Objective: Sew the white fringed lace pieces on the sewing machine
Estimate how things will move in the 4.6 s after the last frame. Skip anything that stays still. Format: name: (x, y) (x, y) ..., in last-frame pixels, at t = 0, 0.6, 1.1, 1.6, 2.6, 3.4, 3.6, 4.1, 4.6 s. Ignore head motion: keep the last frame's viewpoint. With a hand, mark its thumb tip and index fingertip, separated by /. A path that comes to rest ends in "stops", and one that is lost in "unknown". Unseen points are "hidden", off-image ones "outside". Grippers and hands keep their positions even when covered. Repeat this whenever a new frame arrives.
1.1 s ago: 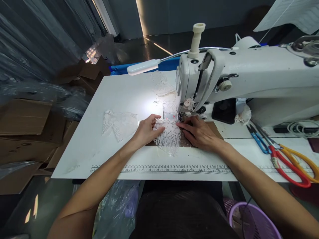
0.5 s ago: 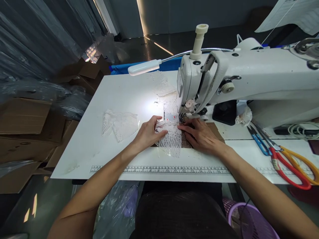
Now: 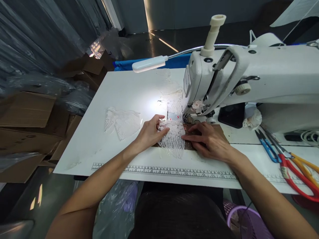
white fringed lace piece: (172, 137) (173, 137) (176, 137) (176, 133) (176, 131) (176, 125) (178, 125) (177, 123) (176, 122)
left hand: (169, 130)/(165, 120) (167, 126)/(166, 117) (181, 136)/(181, 128) (180, 133)/(184, 124) (180, 137)/(184, 129) (183, 131)/(182, 120) (180, 121)/(179, 115) (180, 136)/(180, 134) (184, 134)/(182, 132)
right hand: (193, 142)/(181, 139) (191, 143)/(180, 139) (191, 142)/(180, 139) (191, 140)/(181, 135) (191, 139)/(182, 133) (190, 131)/(183, 125) (190, 133)/(183, 125) (203, 135)/(194, 129) (187, 134)/(185, 134)

